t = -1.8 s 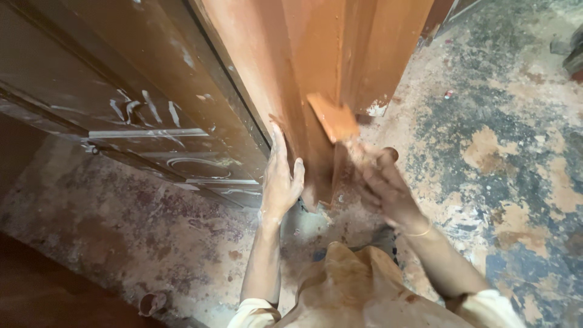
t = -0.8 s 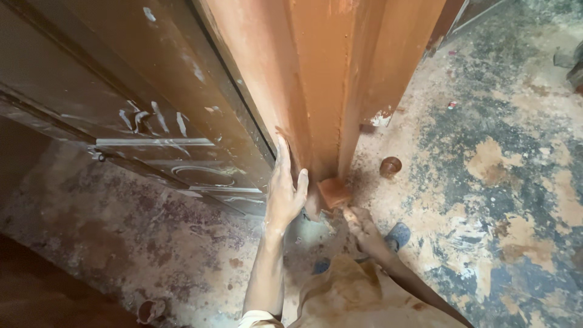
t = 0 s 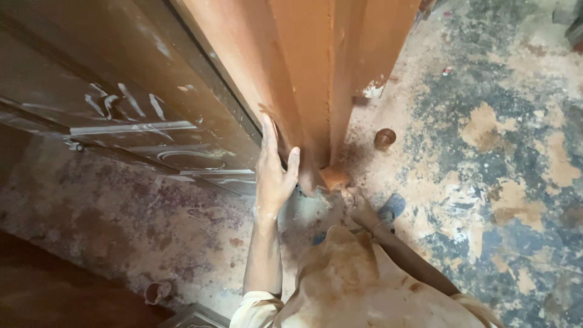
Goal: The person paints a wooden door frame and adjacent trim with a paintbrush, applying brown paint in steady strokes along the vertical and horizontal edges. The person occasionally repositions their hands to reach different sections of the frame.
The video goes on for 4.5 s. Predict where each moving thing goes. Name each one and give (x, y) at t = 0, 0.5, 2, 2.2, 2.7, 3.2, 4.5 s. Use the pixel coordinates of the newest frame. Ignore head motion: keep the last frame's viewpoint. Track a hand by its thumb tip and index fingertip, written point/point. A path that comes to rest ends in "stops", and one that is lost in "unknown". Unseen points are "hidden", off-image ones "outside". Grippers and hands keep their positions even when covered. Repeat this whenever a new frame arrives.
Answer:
wide flat paintbrush: (340, 185) (365, 121) (357, 166) (356, 173) (334, 168) (335, 155) (357, 110)
left hand: (295, 150)/(264, 117) (299, 152)/(269, 119) (302, 150)/(275, 117) (305, 151)/(277, 119) (310, 152)/(283, 118) (308, 153)/(280, 120) (305, 156)/(277, 123)
right hand: (346, 195)/(345, 188) (379, 161)/(382, 139) (355, 177)/(359, 171) (364, 199)/(369, 186) (342, 186)/(339, 174) (348, 178)/(342, 161) (367, 147)/(369, 132)

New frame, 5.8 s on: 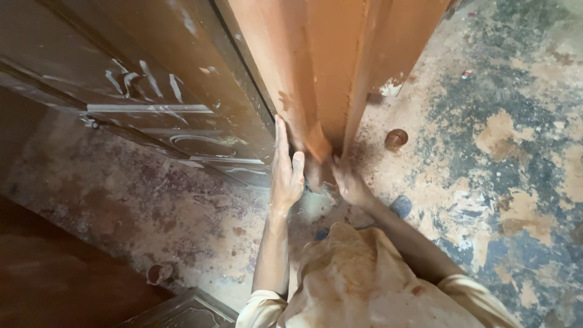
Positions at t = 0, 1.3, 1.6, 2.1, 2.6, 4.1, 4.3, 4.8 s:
wide flat paintbrush: (324, 153) (334, 150) (340, 136) (360, 131) (379, 113) (302, 149) (328, 172) (273, 148)
left hand: (300, 150)/(278, 120) (295, 148)/(279, 120) (296, 148)/(278, 122) (303, 155)/(283, 127) (301, 156)/(281, 129) (260, 197)/(230, 189) (251, 204)/(225, 196) (253, 195)/(228, 183)
right hand: (333, 172)/(330, 157) (355, 172)/(354, 158) (366, 167)/(360, 140) (374, 161)/(370, 143) (408, 146)/(397, 139) (321, 163)/(315, 155) (348, 179)/(338, 172) (319, 159)/(298, 140)

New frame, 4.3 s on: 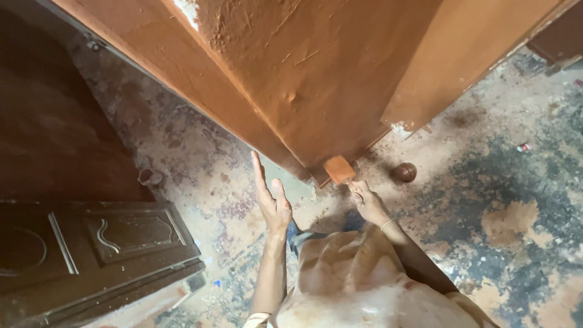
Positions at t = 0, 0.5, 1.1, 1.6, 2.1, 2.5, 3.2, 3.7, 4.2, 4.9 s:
wide flat paintbrush: (345, 178) (336, 144) (337, 182) (355, 136) (349, 149) (376, 98) (382, 136) (408, 42) (395, 113) (363, 128)
left hand: (276, 177)/(255, 155) (284, 171)/(263, 145) (281, 174)/(266, 147) (279, 171)/(264, 145) (277, 163)/(257, 141) (282, 163)/(259, 141) (281, 167)/(259, 152) (280, 168)/(256, 155) (281, 167)/(258, 152) (272, 172)/(238, 166)
right hand: (358, 194)/(353, 182) (372, 179)/(365, 151) (347, 201)/(342, 186) (381, 172)/(374, 154) (359, 170)/(358, 159) (399, 129)/(394, 113) (390, 148)/(388, 136) (418, 87)/(426, 58) (399, 140)/(396, 128) (377, 156)/(372, 136)

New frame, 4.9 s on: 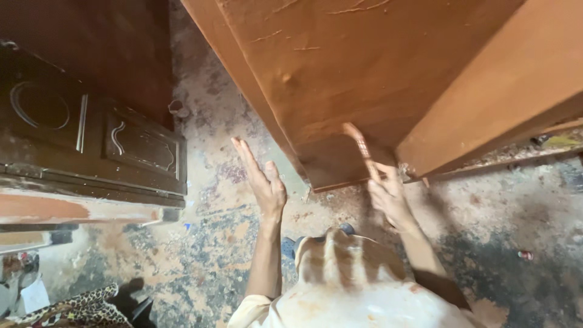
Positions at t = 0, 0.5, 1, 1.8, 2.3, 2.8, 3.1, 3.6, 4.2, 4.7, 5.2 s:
wide flat paintbrush: (364, 153) (306, 160) (423, 140) (429, 123) (292, 153) (392, 110) (296, 145) (434, 75) (414, 34) (322, 11) (300, 131)
left hand: (267, 161)/(237, 142) (271, 159)/(253, 134) (274, 160)/(259, 135) (271, 162)/(256, 135) (261, 164)/(249, 137) (269, 163)/(256, 138) (264, 162)/(250, 136) (264, 160)/(250, 133) (260, 157)/(244, 129) (258, 157)/(242, 127) (239, 162)/(225, 133)
right hand: (367, 184)/(370, 164) (314, 189)/(315, 175) (405, 167)/(418, 152) (411, 156)/(423, 138) (316, 183)/(309, 167) (376, 147)/(384, 135) (322, 178)/(315, 157) (409, 122)/(420, 109) (443, 80)/(418, 48) (352, 115)/(355, 63) (335, 163)/(318, 132)

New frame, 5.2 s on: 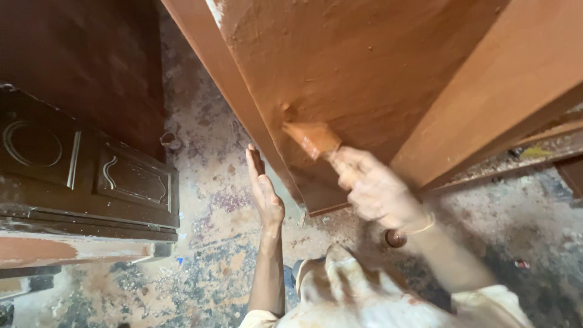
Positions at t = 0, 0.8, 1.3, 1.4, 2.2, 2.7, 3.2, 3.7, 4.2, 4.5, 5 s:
wide flat paintbrush: (323, 149) (355, 180) (455, 37) (401, 101) (496, 46) (393, 190) (529, 106) (390, 175) (479, 87) (437, 106) (399, 156)
left hand: (262, 176)/(248, 149) (275, 181)/(257, 154) (282, 182)/(266, 152) (282, 180)/(267, 151) (279, 181)/(261, 151) (275, 178)/(260, 155) (276, 181)/(262, 157) (273, 184)/(258, 160) (278, 183)/(264, 159) stops
right hand: (357, 180)/(340, 150) (376, 206)/(368, 183) (460, 97)/(458, 79) (408, 139)/(404, 125) (487, 99)/(503, 71) (383, 207)/(395, 191) (483, 173)/(532, 130) (387, 202)/(393, 188) (491, 145)/(495, 112) (434, 136)/(438, 122) (410, 182)/(407, 164)

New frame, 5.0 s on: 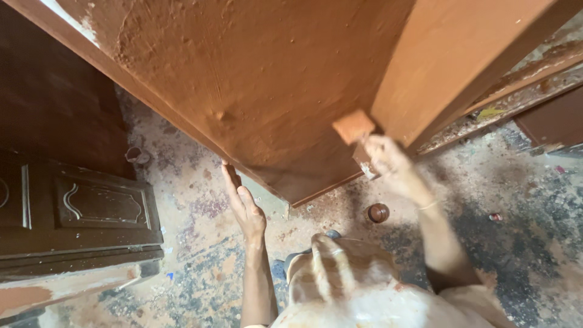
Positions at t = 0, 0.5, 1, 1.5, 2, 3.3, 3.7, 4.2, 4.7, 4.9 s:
wide flat paintbrush: (360, 135) (344, 86) (322, 156) (296, 140) (286, 176) (333, 127) (330, 174) (391, 97) (358, 168) (334, 176)
left hand: (240, 185)/(223, 164) (243, 187)/(224, 164) (241, 187)/(225, 166) (243, 187)/(228, 164) (235, 187)/(224, 162) (254, 187)/(246, 161) (251, 196)/(240, 174) (300, 180)/(285, 157) (314, 186)/(299, 167) (340, 202)/(325, 187)
right hand: (374, 160)/(368, 141) (355, 126)/(359, 105) (339, 183)/(330, 164) (306, 171)/(308, 149) (307, 204)/(300, 182) (352, 172)/(350, 146) (336, 192)/(338, 179) (410, 142)/(411, 119) (361, 180)/(362, 170) (353, 200)/(351, 184)

